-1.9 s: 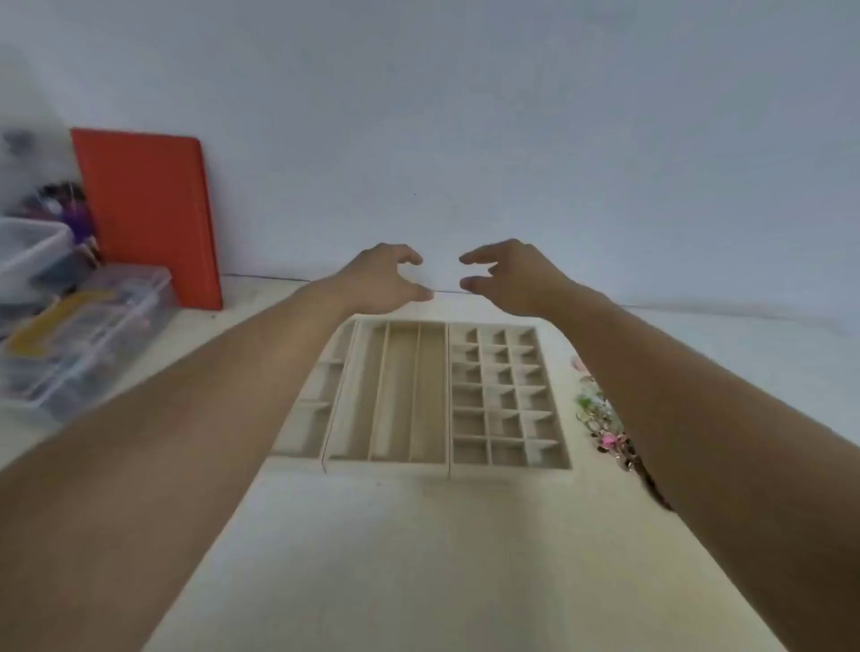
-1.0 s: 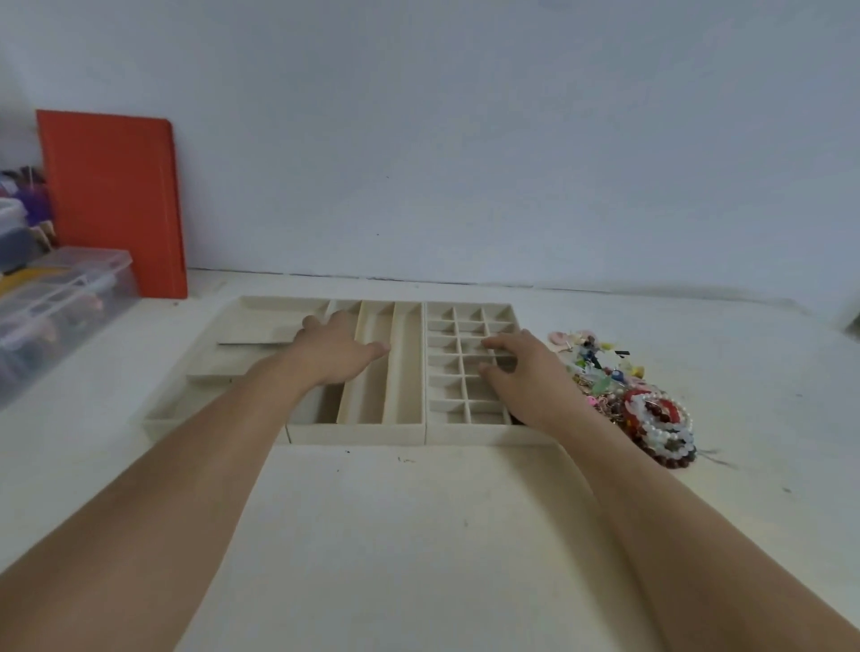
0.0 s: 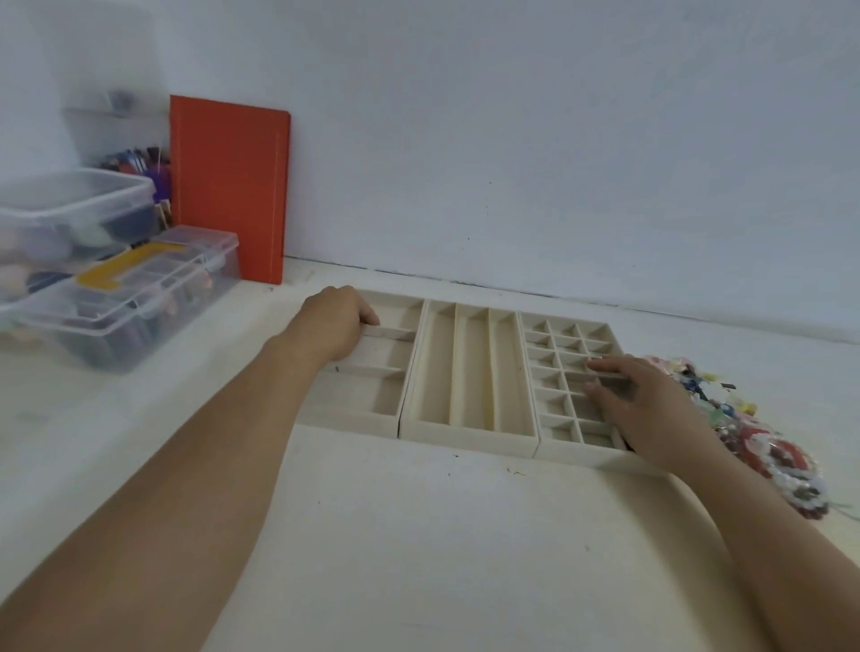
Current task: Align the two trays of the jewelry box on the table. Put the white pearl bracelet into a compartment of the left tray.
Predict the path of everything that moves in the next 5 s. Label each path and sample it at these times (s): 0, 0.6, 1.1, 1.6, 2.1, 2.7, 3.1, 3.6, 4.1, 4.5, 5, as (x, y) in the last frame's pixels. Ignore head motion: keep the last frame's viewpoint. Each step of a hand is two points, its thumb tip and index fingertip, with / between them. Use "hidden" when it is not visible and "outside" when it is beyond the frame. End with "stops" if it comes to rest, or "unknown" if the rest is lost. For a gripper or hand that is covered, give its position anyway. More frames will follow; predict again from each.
white pearl bracelet: (782, 457) (782, 457) (782, 457) (805, 426) (772, 380) (715, 349) (473, 312) (364, 302) (359, 311) stops
clear bead bracelet: (801, 487) (801, 487) (801, 487) (801, 487) (805, 483) (772, 410) (581, 354) (391, 275) (386, 290) (396, 295) (398, 304)
left hand: (354, 320)/(374, 321) (408, 315)/(429, 284) (741, 411)/(745, 402) (794, 409)/(771, 415) (752, 343)/(757, 360) (715, 320)/(705, 327) (484, 296)/(472, 290) (370, 289)/(370, 279) (350, 299)/(359, 293) (345, 318)/(365, 320) (329, 315)/(356, 321)
right hand: (589, 384)/(586, 366) (622, 357)/(613, 345) (772, 425)/(791, 437) (792, 401)/(801, 406) (770, 454)/(784, 451) (782, 387)/(781, 401) (584, 325)/(593, 325) (396, 255)/(402, 259) (384, 271)/(389, 274) (394, 272)/(399, 276) (395, 284)/(398, 289)

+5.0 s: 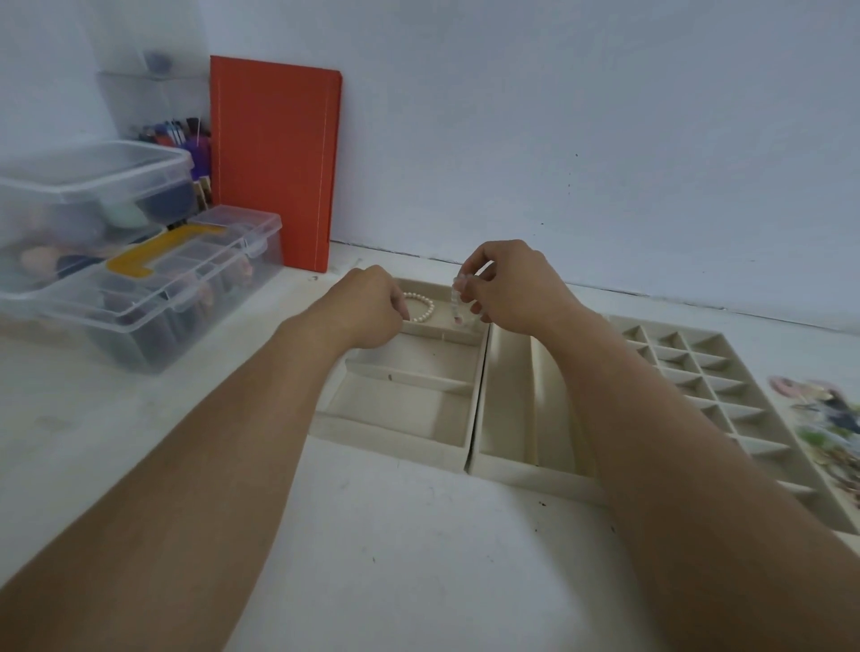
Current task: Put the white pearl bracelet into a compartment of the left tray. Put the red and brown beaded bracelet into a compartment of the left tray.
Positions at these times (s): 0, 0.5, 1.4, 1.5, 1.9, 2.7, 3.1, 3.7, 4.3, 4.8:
clear bead bracelet: (464, 302) (455, 304) (448, 319) (449, 319) (451, 320) (451, 317) (455, 317) hidden hidden hidden
left hand: (380, 312)/(410, 319) (398, 319)/(434, 323) (404, 309)/(434, 308) (404, 309)/(435, 309) (414, 302)/(441, 307) (396, 299)/(403, 313) (404, 300)/(417, 311) (593, 328)/(604, 316) outside outside
right hand: (459, 278)/(463, 284) (472, 287)/(457, 282) (483, 312)/(439, 312) (489, 311)/(444, 307) (478, 312)/(449, 315) (485, 320)/(459, 324) (486, 310)/(452, 310) (843, 351)/(814, 348) outside outside

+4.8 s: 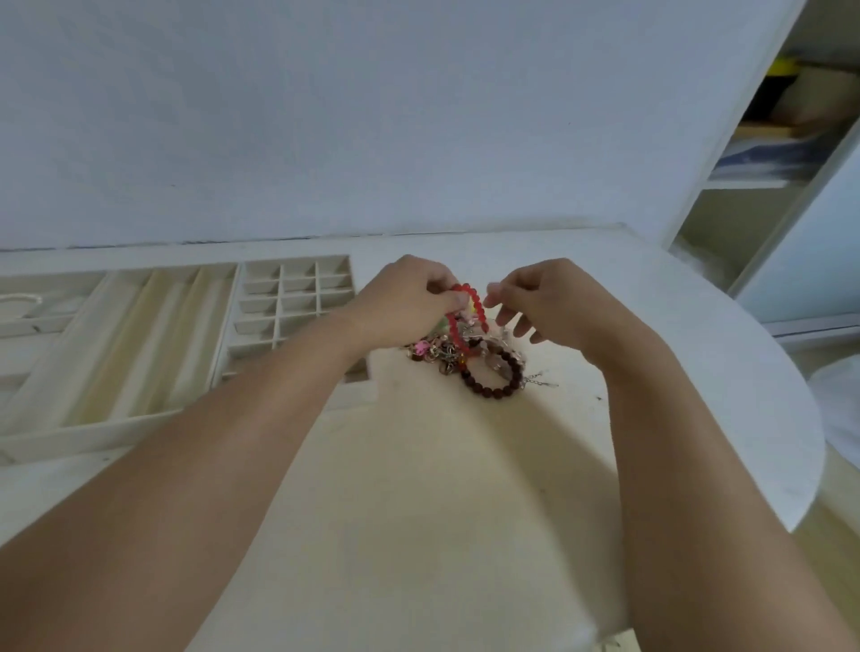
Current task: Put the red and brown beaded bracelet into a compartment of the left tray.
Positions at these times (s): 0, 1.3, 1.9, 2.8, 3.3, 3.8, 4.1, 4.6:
red bead bracelet: (466, 319) (17, 273) outside outside outside outside outside outside
dark brown bead bracelet: (492, 370) (158, 278) outside (14, 328) (16, 327) (7, 330) (17, 332) (55, 339)
left hand: (470, 294)/(461, 313) (73, 244)/(70, 252) outside outside outside outside outside outside
right hand: (486, 292)/(488, 311) (138, 243)/(104, 226) outside outside outside outside outside (24, 325)/(36, 315)

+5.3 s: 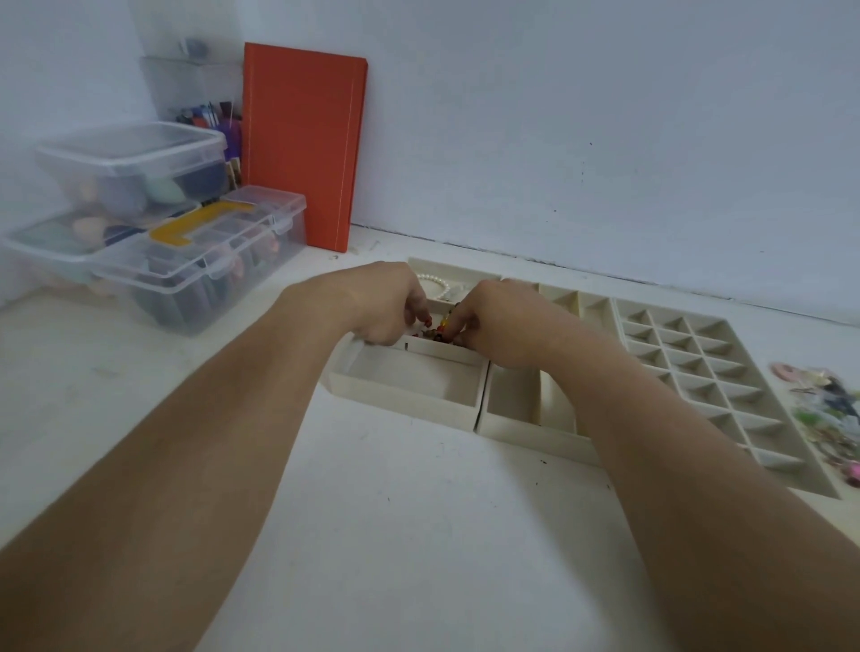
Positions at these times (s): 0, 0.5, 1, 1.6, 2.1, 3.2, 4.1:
left hand: (385, 324)/(430, 322) (388, 329)/(430, 320) (414, 321)/(428, 321) (411, 321)/(429, 321) (404, 323)/(427, 325) (425, 311)/(426, 324) (418, 302)/(434, 306)
right hand: (450, 330)/(434, 336) (472, 309)/(452, 296) (455, 331)/(445, 313) (464, 324)/(449, 317) (456, 330)/(439, 332) (462, 326)/(449, 318) (491, 322)/(478, 332)

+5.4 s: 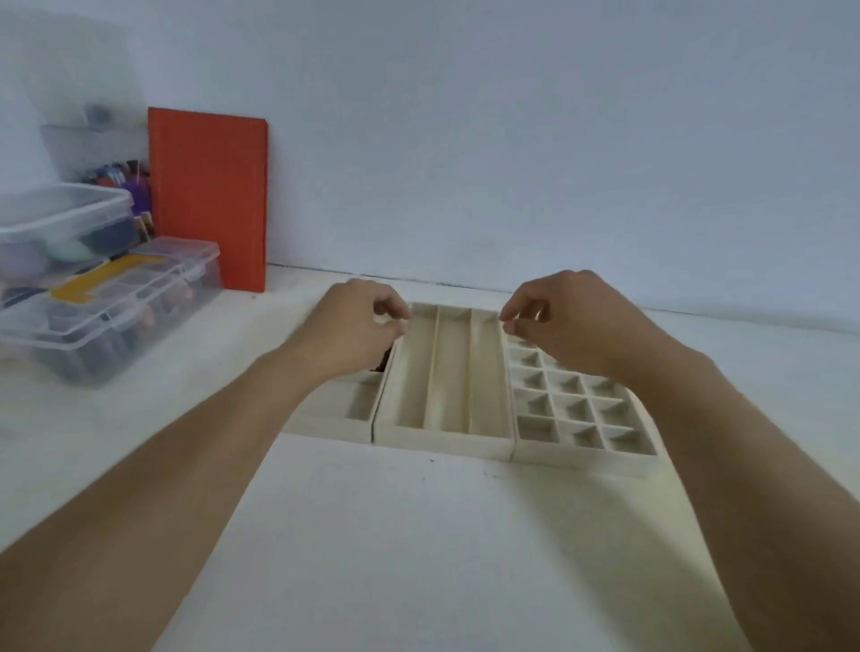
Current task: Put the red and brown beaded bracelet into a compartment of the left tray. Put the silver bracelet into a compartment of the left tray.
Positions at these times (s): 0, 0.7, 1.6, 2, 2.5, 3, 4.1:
silver bracelet: hidden (762, 444) (789, 388) (766, 333) (457, 325) (309, 379) (313, 397)
pale pink charm bracelet: hidden (789, 475) (852, 409) (809, 363) (595, 363) (371, 349) (361, 362)
left hand: (405, 325)/(413, 321) (747, 434)/(756, 429) (788, 360)/(789, 380) (736, 299)/(745, 318) (452, 307)/(454, 325) (338, 356)/(335, 361) (314, 403)/(319, 393)
right hand: (507, 322)/(503, 326) (781, 460)/(794, 454) (851, 377)/(837, 355) (837, 337)/(822, 319) (590, 331)/(583, 345) (347, 300)/(360, 323) (339, 328)/(355, 340)

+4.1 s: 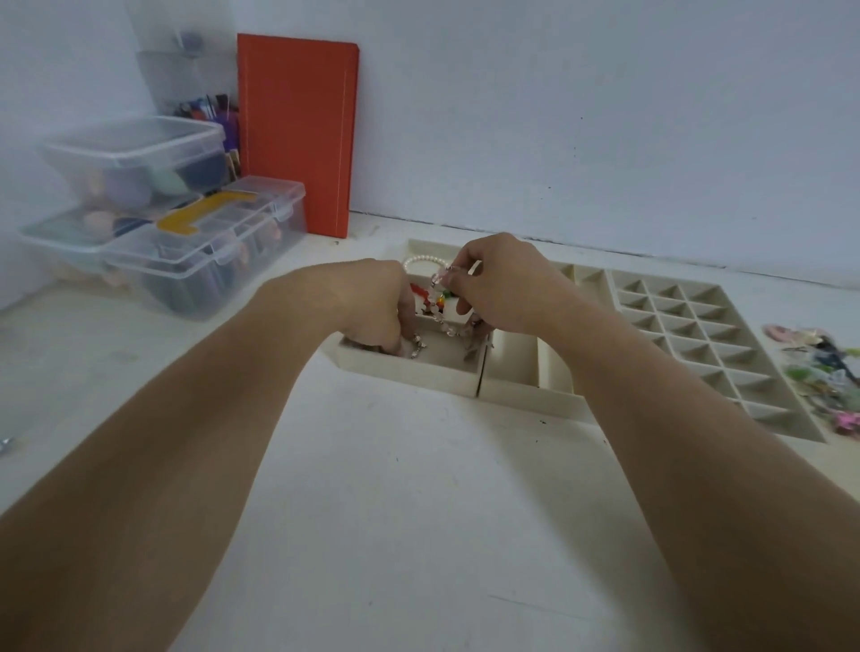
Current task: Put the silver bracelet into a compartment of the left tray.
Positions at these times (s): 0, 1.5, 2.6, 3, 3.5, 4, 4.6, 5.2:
silver bracelet: (410, 344) (388, 343) (383, 346) (391, 347) (397, 349) (388, 345) stops
pale pink charm bracelet: (458, 312) (450, 339) (454, 345) (452, 350) (449, 354) (441, 354) stops
left hand: (407, 351)/(412, 342) (444, 302)/(435, 310) (442, 344)/(423, 350) (436, 352)/(427, 349) (412, 349)/(425, 347) (395, 324)/(412, 330) (394, 358)/(409, 344) (397, 347)/(402, 336)
right hand: (437, 272)/(452, 288) (464, 321)/(450, 302) (449, 332)/(442, 322) (455, 334)/(455, 332) (452, 350)/(433, 359) (453, 344)/(426, 342) (464, 341)/(437, 350) (447, 348)/(416, 337)

